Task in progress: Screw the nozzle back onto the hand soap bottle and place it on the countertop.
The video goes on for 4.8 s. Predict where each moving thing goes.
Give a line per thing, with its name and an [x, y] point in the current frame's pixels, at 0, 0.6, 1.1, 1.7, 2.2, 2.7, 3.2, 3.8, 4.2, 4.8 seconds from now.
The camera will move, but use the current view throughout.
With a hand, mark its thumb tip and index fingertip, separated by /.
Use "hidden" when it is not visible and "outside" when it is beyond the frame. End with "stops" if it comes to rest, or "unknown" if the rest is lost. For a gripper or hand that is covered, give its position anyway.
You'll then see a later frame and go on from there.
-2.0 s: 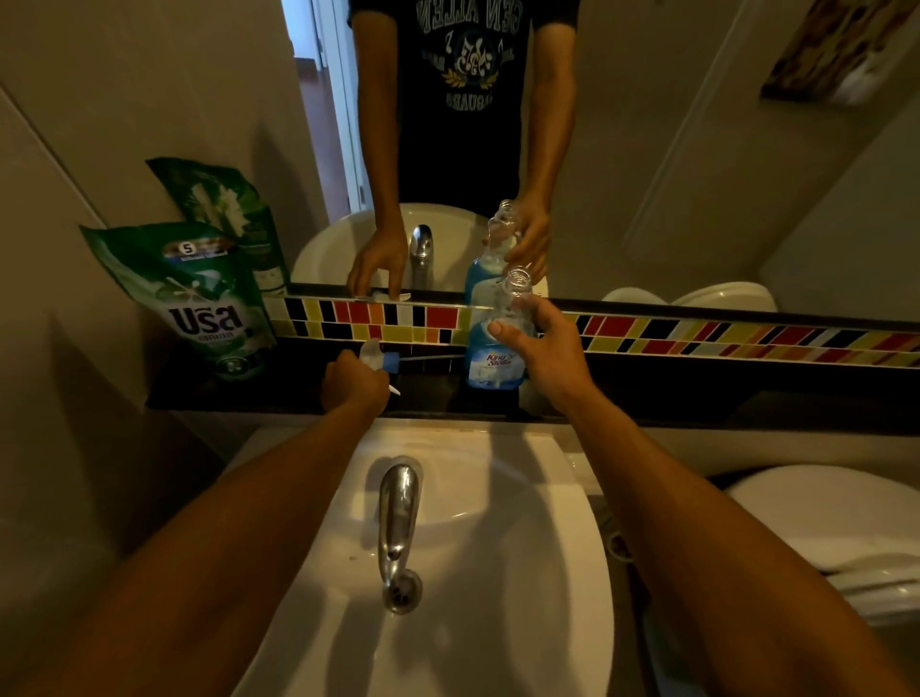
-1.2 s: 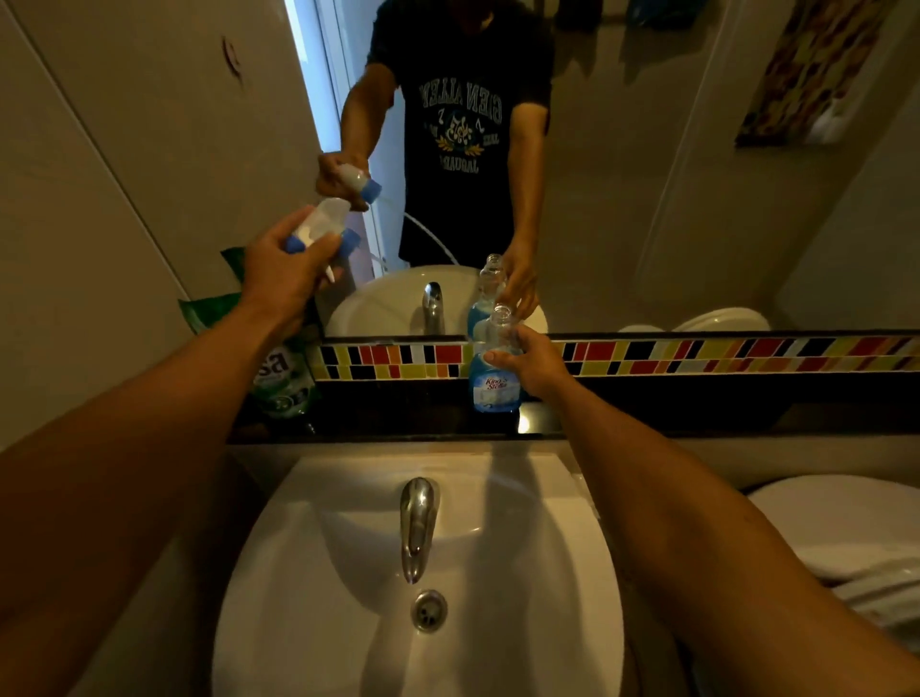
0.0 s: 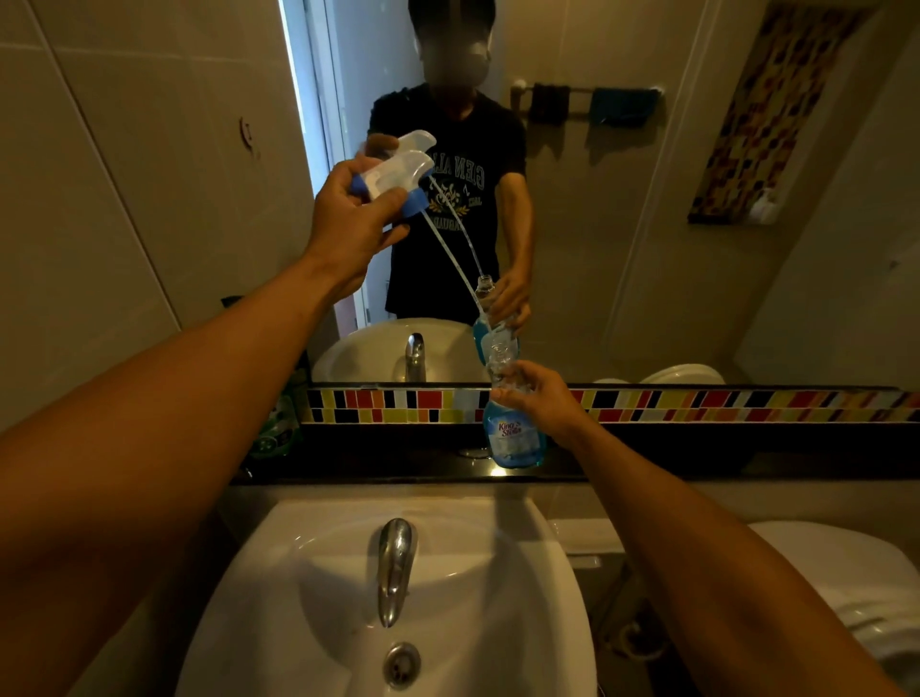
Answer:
clear bottle of blue liquid: [512, 415] [496, 414] [485, 413] [488, 420] [477, 425] [467, 421] [468, 422] [464, 423] [462, 425] [454, 425]
white and blue spray nozzle: [397, 178] [436, 273] [442, 303] [433, 309] [435, 306] [433, 298] [434, 298] [426, 299] [428, 303] [415, 304]
left hand: [401, 195]/[380, 171] [439, 286]/[425, 262] [445, 315]/[429, 292] [454, 325]/[424, 308] [450, 329]/[435, 303] [444, 320]/[435, 304] [445, 322]/[437, 305] [449, 321]/[440, 310] [437, 323]/[435, 317] [434, 321]/[422, 305]
right hand: [494, 392]/[497, 375] [474, 380]/[475, 361] [457, 376]/[460, 361] [452, 382]/[456, 365] [448, 382]/[452, 368] [444, 374]/[447, 359] [445, 375]/[446, 358] [438, 377]/[441, 364] [436, 379]/[440, 367] [426, 380]/[430, 365]

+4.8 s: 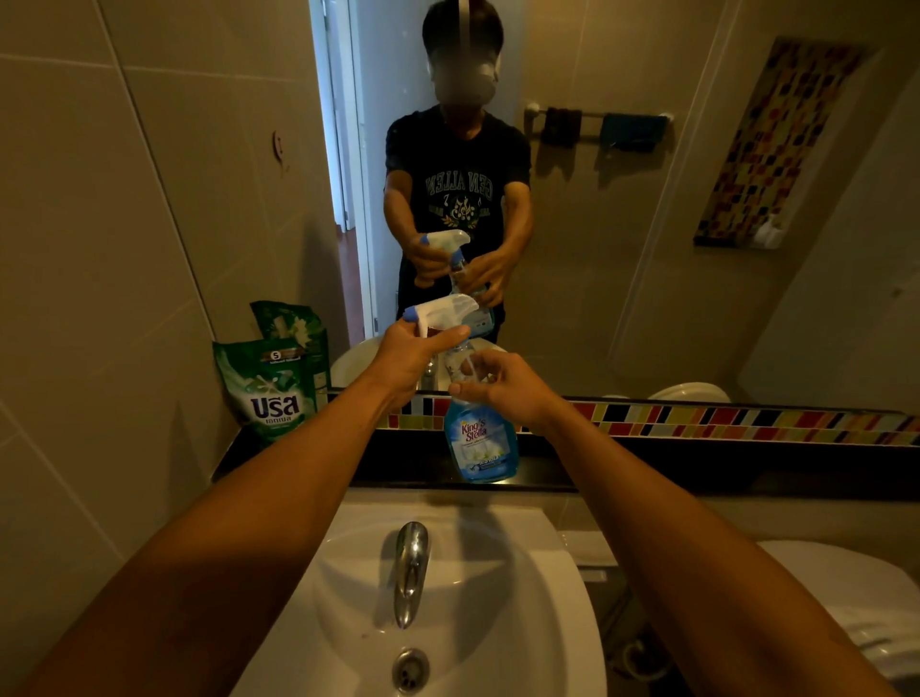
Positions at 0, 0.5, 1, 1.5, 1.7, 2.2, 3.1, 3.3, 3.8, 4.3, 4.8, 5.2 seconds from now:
clear bottle of blue liquid: [479, 430] [482, 423] [485, 427] [482, 427] [478, 428] [480, 432] [488, 433] [484, 431] [484, 432] [486, 447] [477, 439] [487, 435]
white and blue spray nozzle: [446, 313] [453, 303] [456, 306] [452, 307] [451, 307] [451, 310] [454, 314] [451, 312] [448, 313] [450, 325] [462, 332] [480, 345]
left hand: [464, 330]/[451, 315] [458, 328]/[452, 314] [464, 325]/[456, 308] [465, 326]/[453, 310] [465, 331]/[450, 311] [461, 334]/[449, 314] [473, 336]/[451, 316] [474, 334]/[449, 314] [468, 335]/[445, 320] [459, 345]/[457, 330] [469, 357]/[468, 336] [450, 396]/[460, 388]
right hand: [453, 386]/[456, 371] [460, 376]/[462, 360] [464, 381]/[465, 367] [460, 381]/[460, 367] [456, 380]/[458, 368] [456, 382]/[459, 369] [462, 384]/[466, 373] [456, 383]/[463, 368] [457, 385]/[460, 372] [460, 398]/[460, 385] [461, 401]/[459, 385] [475, 405]/[477, 392]

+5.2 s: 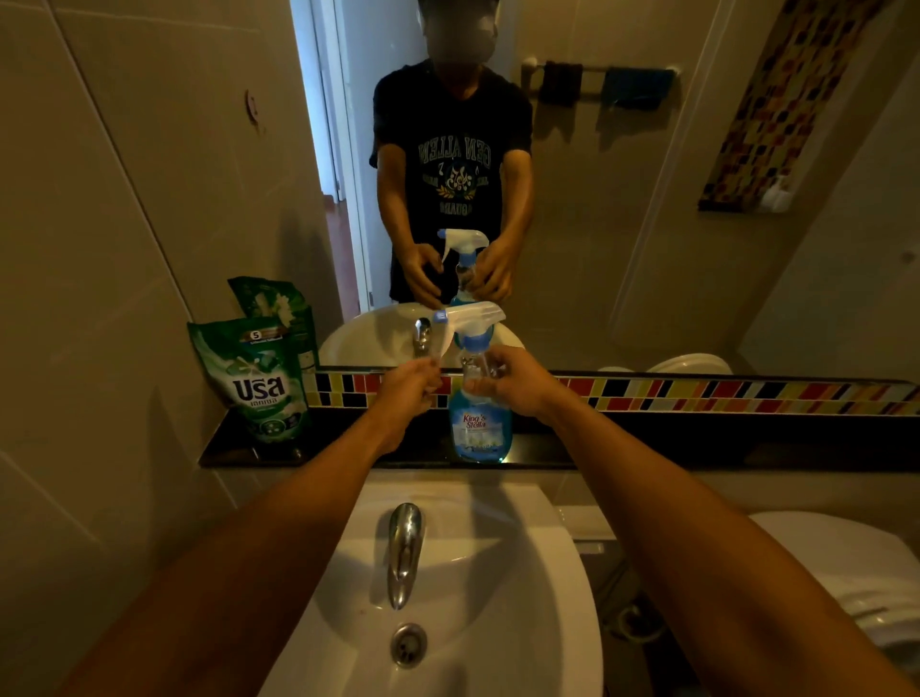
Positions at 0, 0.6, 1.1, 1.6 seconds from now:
clear bottle of blue liquid: [480, 415] [488, 404] stops
white and blue spray nozzle: [471, 320] [492, 332] stops
left hand: [440, 375]/[451, 367] [468, 425]/[474, 407] [473, 421]/[477, 405] [464, 425]/[460, 400]
right hand: [467, 385]/[469, 370] [484, 384]/[485, 360] [488, 379]/[486, 357] [495, 383]/[501, 356]

